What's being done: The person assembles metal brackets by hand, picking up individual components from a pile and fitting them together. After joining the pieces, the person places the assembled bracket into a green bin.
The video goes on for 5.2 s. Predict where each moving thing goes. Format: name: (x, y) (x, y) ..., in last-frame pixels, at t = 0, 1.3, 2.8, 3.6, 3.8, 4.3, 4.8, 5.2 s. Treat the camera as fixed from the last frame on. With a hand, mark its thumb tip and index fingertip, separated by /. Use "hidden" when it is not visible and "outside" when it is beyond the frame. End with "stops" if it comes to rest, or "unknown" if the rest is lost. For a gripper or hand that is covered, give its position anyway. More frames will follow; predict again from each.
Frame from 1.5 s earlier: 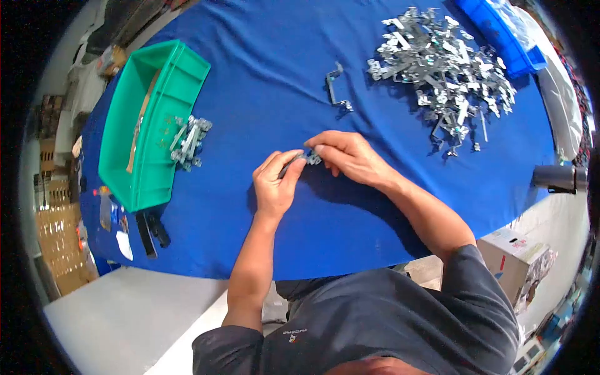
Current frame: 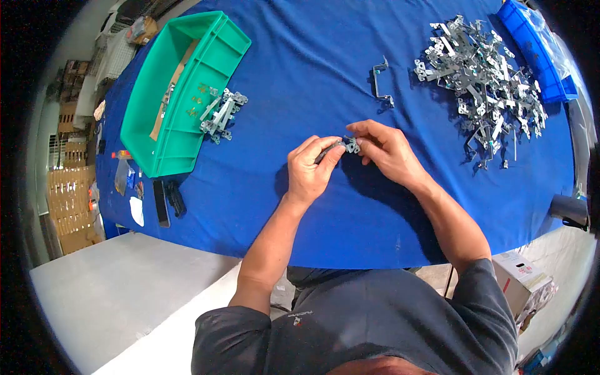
silver metal bracket: (339, 146) (338, 144) (339, 134) (341, 144) (333, 131) (341, 135) stops
small thin metal pin: hidden hidden hidden hidden (352, 134) (351, 137) (360, 119) (349, 137)
left hand: (343, 147)/(338, 140) (334, 146)/(334, 140) (332, 134)/(330, 132) (343, 140)/(340, 136) (328, 133)/(327, 133) (334, 136)/(332, 135) stops
right hand: (357, 141)/(350, 135) (356, 144)/(354, 143) (355, 142)/(354, 140) (360, 135)/(360, 130) (355, 141)/(353, 141) (355, 143)/(354, 140) (361, 130)/(360, 126) (353, 142)/(352, 138)

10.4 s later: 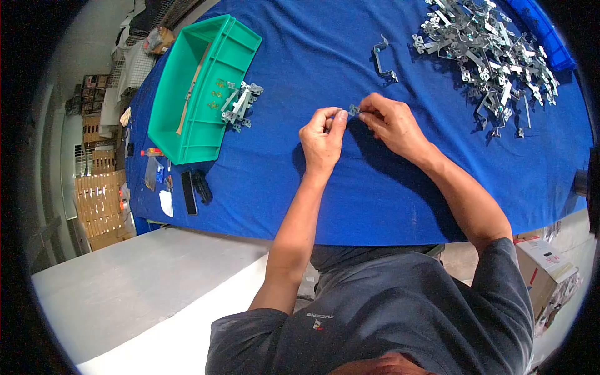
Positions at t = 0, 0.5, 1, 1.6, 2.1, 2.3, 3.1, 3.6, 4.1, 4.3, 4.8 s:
silver metal bracket: (349, 112) (346, 110) (350, 113) (346, 110) (349, 113) (341, 119) (349, 113) (345, 117) (277, 108) (253, 107) (253, 107)
left hand: (343, 114)/(340, 113) (340, 113)/(339, 112) (342, 114)/(341, 113) (340, 111)/(338, 111) (346, 114)/(343, 113) (349, 116)/(345, 112) (345, 114)/(342, 114) (344, 118)/(340, 112) (294, 88)/(286, 74) (365, 70)/(361, 59) (425, 316)/(425, 304)

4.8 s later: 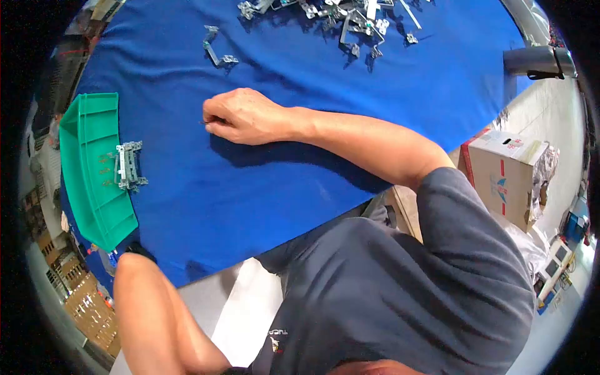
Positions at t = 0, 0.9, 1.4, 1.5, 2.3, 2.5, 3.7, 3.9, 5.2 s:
silver metal bracket: (213, 53) (213, 53) (213, 53) (213, 53) (213, 53) (213, 53) (214, 48) (166, 55) (195, 129)
left hand: (318, 347)/(308, 336) (321, 315)/(321, 305) (309, 328)/(316, 319) (301, 332)/(307, 324) (278, 349)/(291, 345) (269, 348)/(281, 344) (218, 65)/(218, 58) (162, 57)/(172, 57) (178, 121)/(187, 112)
right hand: (211, 130)/(215, 123) (211, 127)/(213, 120) (210, 128)/(214, 121) (208, 129)/(213, 120) (209, 128)/(212, 121) (209, 129)/(212, 121) (210, 129)/(214, 121) (209, 129)/(214, 122) (208, 113)/(208, 112)

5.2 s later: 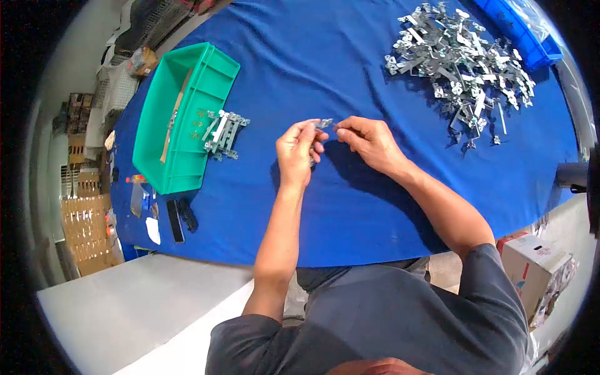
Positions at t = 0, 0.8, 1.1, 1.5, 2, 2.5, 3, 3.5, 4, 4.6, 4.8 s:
silver metal bracket: (315, 139) (327, 139) (314, 135) (317, 136) (324, 140) (318, 136) (323, 139) (316, 135) (322, 137) (315, 135) (320, 137)
left hand: (309, 125)/(317, 121) (333, 143)/(328, 135) (319, 136)/(314, 129) (321, 137)/(317, 129) (329, 142)/(324, 132) (322, 137)/(315, 130) (328, 141)/(323, 133) (321, 137)/(315, 130) (325, 139)/(321, 132) (319, 135)/(313, 129) (323, 137)/(318, 132)

